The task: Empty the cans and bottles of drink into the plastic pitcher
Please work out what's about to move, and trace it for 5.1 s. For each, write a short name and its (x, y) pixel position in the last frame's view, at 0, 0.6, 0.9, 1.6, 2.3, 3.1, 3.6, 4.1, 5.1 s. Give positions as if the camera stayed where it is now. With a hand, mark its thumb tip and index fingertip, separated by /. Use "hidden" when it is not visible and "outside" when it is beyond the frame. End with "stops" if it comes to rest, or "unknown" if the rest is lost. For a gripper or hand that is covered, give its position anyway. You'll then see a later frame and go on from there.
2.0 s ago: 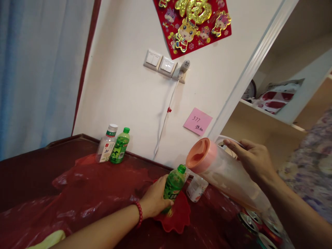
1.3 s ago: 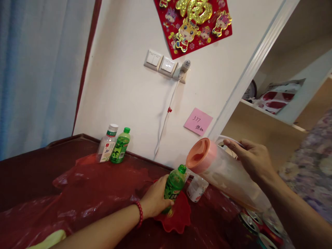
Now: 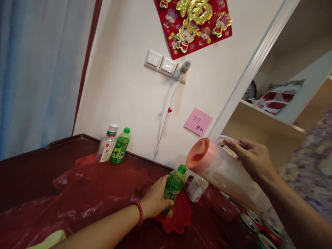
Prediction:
clear plastic pitcher with orange lid: (228, 174) (229, 174) (228, 174) (228, 174) (228, 174) (227, 175) (226, 176) (224, 182) (221, 195)

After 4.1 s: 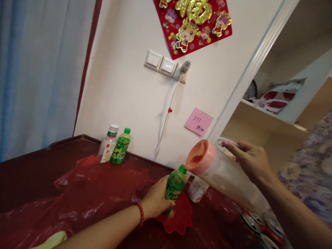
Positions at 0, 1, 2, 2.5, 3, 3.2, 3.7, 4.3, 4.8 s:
clear plastic pitcher with orange lid: (225, 182) (220, 195) (230, 221) (234, 201) stops
green bottle cap: hidden hidden hidden outside (172, 219) (178, 200) (182, 168) stops
left hand: (173, 205)/(175, 180) (173, 201)/(176, 176) (177, 196)/(176, 175) (177, 200)/(177, 177) (174, 202)/(176, 176) (175, 200)/(177, 178) (172, 205)/(176, 182) stops

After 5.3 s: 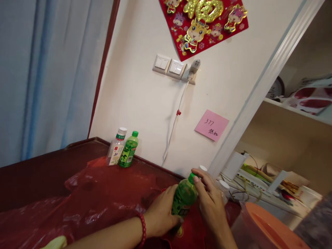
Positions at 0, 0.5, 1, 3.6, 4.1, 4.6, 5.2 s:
green plastic tea bottle: (184, 199) (184, 198) (184, 200) (192, 171) stops
green plastic tea bottle: (129, 151) (129, 151) (129, 151) (129, 151) (129, 153) (153, 151) (179, 177)
green bottle cap: (192, 178) (192, 178) (194, 179) (192, 154) stops
green bottle cap: (135, 133) (135, 133) (135, 133) (135, 133) (142, 133) (153, 132) (177, 147)
left hand: (181, 222)/(185, 192) (182, 222)/(184, 192) (181, 222)/(184, 193) (180, 168)/(177, 155) (141, 136)/(142, 133) (159, 136)/(156, 126) (184, 149)/(173, 132)

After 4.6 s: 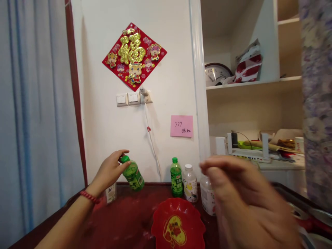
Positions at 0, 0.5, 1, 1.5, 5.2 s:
green plastic tea bottle: (133, 174) (149, 188) (152, 187) (157, 184) (174, 203)
green bottle cap: (125, 159) (130, 166) (150, 159) (167, 181) hidden
left hand: (130, 161)/(129, 153) (131, 166)/(130, 155) (156, 192)/(156, 169) (149, 195)/(158, 173) (174, 213)/(171, 185)

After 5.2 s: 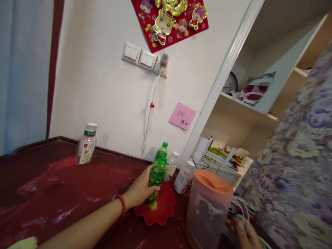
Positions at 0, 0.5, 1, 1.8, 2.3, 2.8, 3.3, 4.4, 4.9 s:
clear plastic pitcher with orange lid: hidden (211, 203) (203, 186) (206, 172) (206, 170) (206, 168) (206, 166) (206, 164) (206, 163)

